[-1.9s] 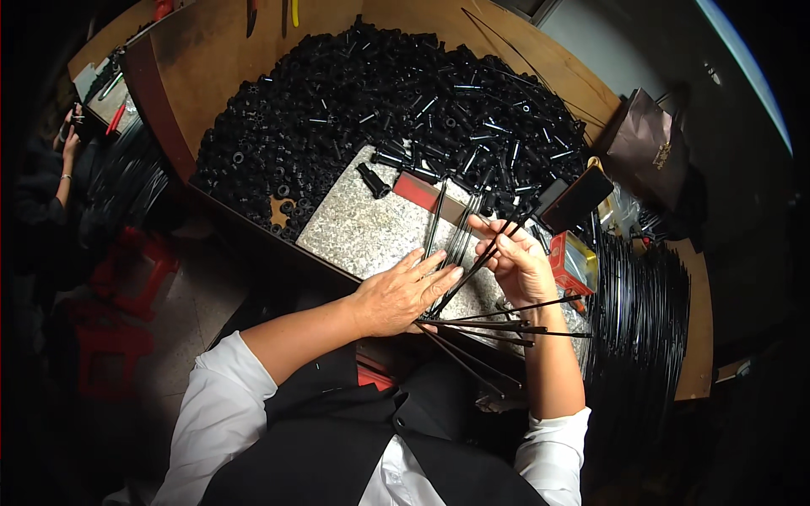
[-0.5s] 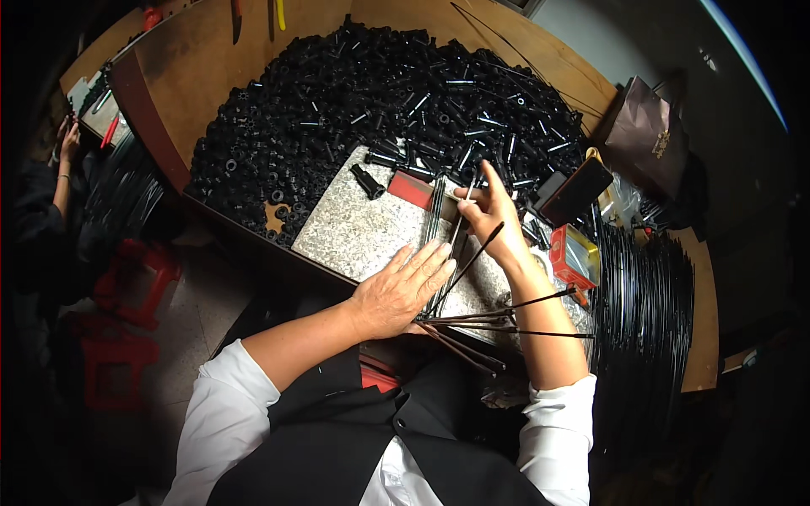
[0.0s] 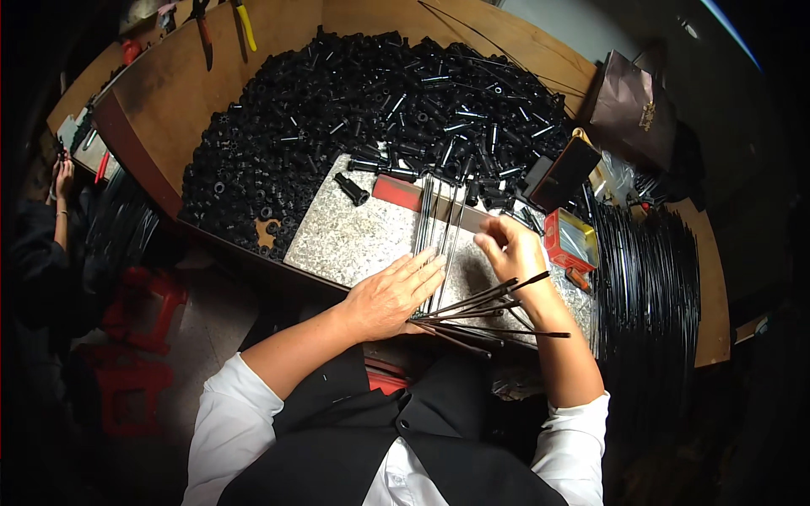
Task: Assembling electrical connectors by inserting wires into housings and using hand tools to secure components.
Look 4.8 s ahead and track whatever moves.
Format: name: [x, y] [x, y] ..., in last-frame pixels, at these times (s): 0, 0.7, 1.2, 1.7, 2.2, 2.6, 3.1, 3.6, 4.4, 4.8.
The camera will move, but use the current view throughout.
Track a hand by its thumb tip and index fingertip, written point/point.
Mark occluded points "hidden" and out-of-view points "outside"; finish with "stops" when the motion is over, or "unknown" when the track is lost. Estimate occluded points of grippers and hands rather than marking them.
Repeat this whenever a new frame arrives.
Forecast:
bundle of black metal umbrella ribs: [429, 268] [425, 266] [421, 259] [422, 255] stops
left hand: [432, 334]/[442, 271] [420, 324]/[431, 273] [426, 327]/[443, 279] [430, 330]/[445, 281] [429, 328]/[446, 279] [429, 327]/[446, 278] [428, 329]/[441, 276] [418, 329]/[440, 268] stops
right hand: [480, 239]/[486, 232] [438, 325]/[441, 320] [473, 225]/[463, 201] [461, 187]/[443, 174] [464, 187]/[443, 175] [470, 186]/[453, 178] [522, 185]/[517, 172] [574, 240]/[574, 234] [544, 218]/[537, 204] [481, 208]/[476, 202]

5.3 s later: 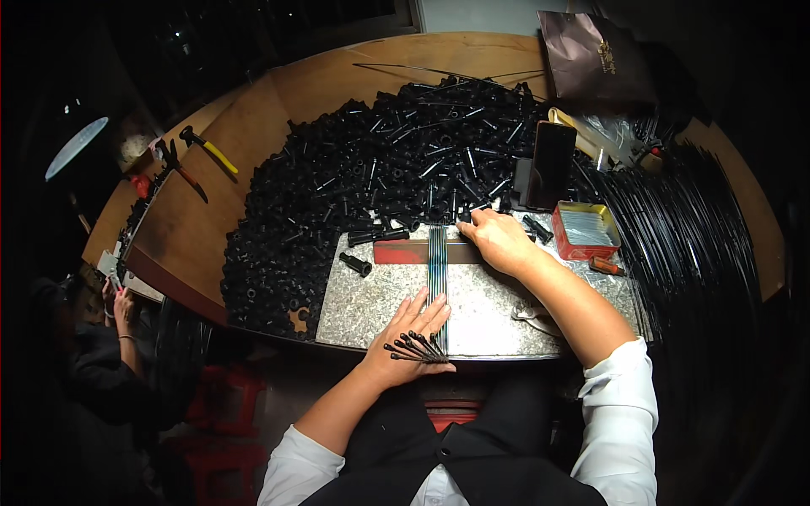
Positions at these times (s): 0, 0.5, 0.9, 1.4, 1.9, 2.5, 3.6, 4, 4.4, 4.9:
short thin silver wire: hidden hidden hidden hidden hidden hidden [594, 222] [541, 207] [451, 226] [447, 225]
right hand: [477, 235]/[464, 224] [486, 228]/[483, 226] [477, 227]/[472, 223] [477, 228]/[473, 224] [475, 226]/[477, 224] [471, 232]/[469, 228] [602, 229]/[602, 228] [559, 213]/[551, 206] [483, 227]/[466, 214] [476, 231]/[464, 218]

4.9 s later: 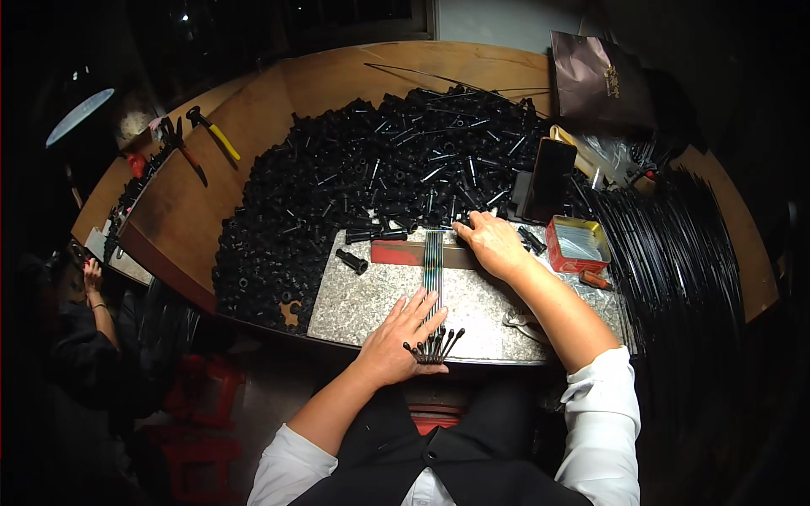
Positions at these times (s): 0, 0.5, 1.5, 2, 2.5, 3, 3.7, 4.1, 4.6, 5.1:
bundle of black metal umbrella ribs: [433, 300] hidden hidden hidden [433, 298] [433, 298] [434, 299] [433, 298] [410, 306] [425, 344]
short thin silver wire: hidden hidden hidden hidden hidden hidden hidden [580, 239] [573, 218] [475, 335]
right hand: [472, 238]/[461, 224] [470, 235]/[459, 223] [468, 234]/[456, 222] [462, 235]/[450, 222] [542, 213]/[529, 202] [530, 221]/[527, 219] [514, 213]/[516, 211] [588, 243]/[588, 240] [578, 226]/[582, 225] [520, 351]/[490, 332]

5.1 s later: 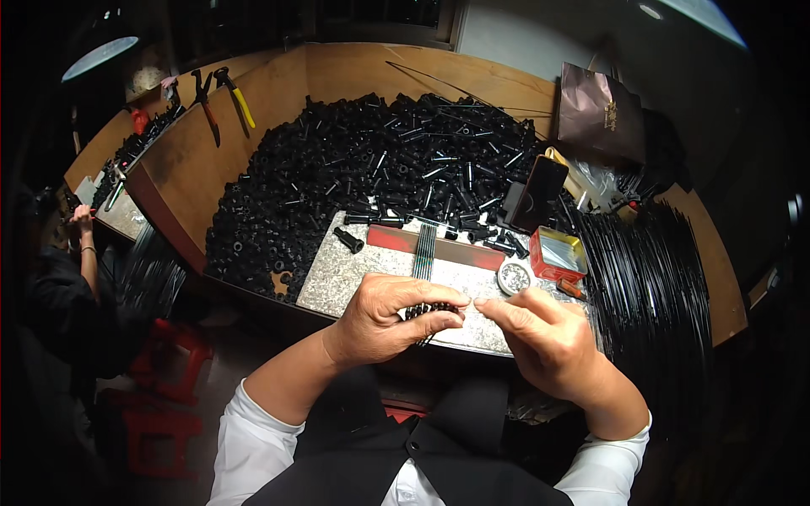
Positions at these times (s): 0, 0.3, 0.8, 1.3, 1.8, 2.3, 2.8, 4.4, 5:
bundle of black metal umbrella ribs: [424, 307] [420, 308] [421, 306] [422, 309] [423, 311] [428, 316] [418, 305] [462, 303] [437, 331]
right hand: [506, 324]/[485, 299] [501, 325]/[476, 298] [505, 327]/[478, 297] [510, 330]/[482, 299] [516, 315]/[499, 296] [501, 330]/[475, 304] [459, 315]/[454, 298] [510, 273]/[479, 288] [407, 362]/[421, 361]

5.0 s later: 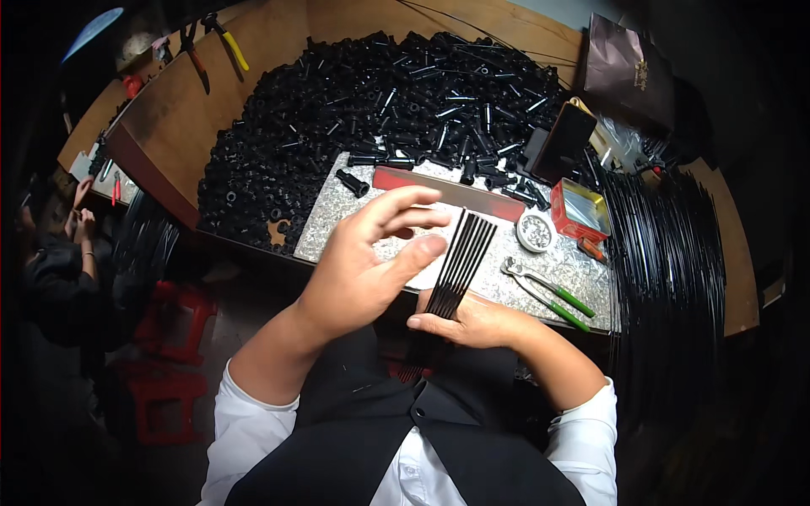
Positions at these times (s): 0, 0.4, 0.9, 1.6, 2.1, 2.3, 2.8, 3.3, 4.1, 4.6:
bundle of black metal umbrella ribs: [451, 288] [478, 273] [445, 285] [437, 286] [439, 286] [434, 287] [432, 289] [429, 287] stops
black plastic notched cap with narrow stem: hidden hidden hidden [303, 154] [352, 185] [389, 222] [404, 229] [398, 233] [404, 236] [408, 242]
left hand: [435, 241]/[438, 199] [490, 281]/[509, 239] [374, 200]/[369, 172] [314, 165]/[305, 167] [345, 160]/[349, 166] [386, 194]/[391, 196] [405, 201]/[416, 199] [394, 226]/[401, 210] [398, 228]/[409, 211] [401, 236]/[416, 219]
right hand: [416, 324]/[431, 321] [454, 318]/[439, 314] [433, 273]/[431, 284] [430, 275]/[426, 287] [428, 278]/[424, 288] [423, 280]/[421, 289] [419, 284]/[417, 294] [420, 277]/[414, 289] [416, 281]/[411, 291] [416, 279]/[405, 283]

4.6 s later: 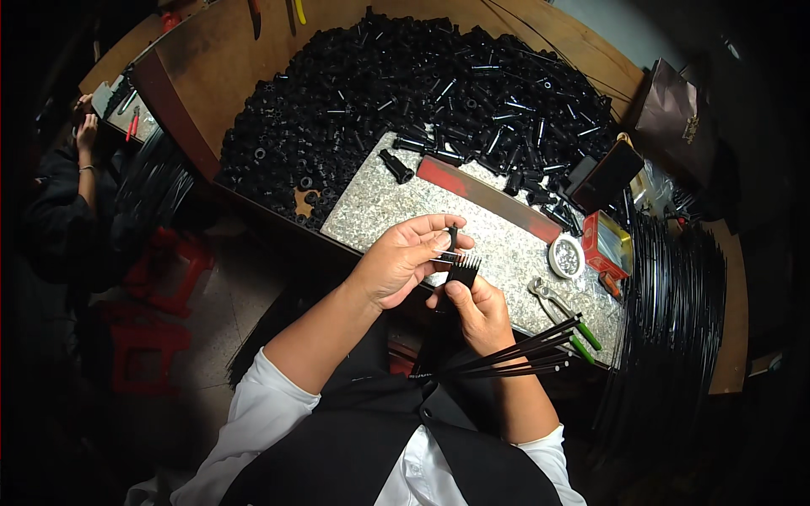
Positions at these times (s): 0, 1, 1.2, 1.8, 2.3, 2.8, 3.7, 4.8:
bundle of black metal umbrella ribs: [456, 295] [458, 298] [456, 296] [451, 307] [442, 306] stops
black plastic notched cap with narrow stem: [451, 243] [455, 247] [452, 246] [451, 255] [444, 254] [437, 257] [444, 266] [460, 260]
black plastic tubular runner: hidden hidden hidden [573, 222] [573, 222] [573, 222] [573, 222] [559, 207]
left hand: [446, 236]/[462, 221] [450, 272]/[461, 251] [449, 270]/[458, 249] [449, 275]/[455, 262] [434, 262]/[451, 268] [421, 258]/[447, 263] [428, 266]/[456, 264] [444, 258]/[471, 256]
right hand: [450, 283]/[436, 284] [447, 286]/[439, 285] [445, 288]/[440, 283] [443, 291]/[445, 299] [432, 291]/[448, 309] [432, 291]/[438, 308] [442, 290]/[435, 310] [561, 217]/[564, 213]

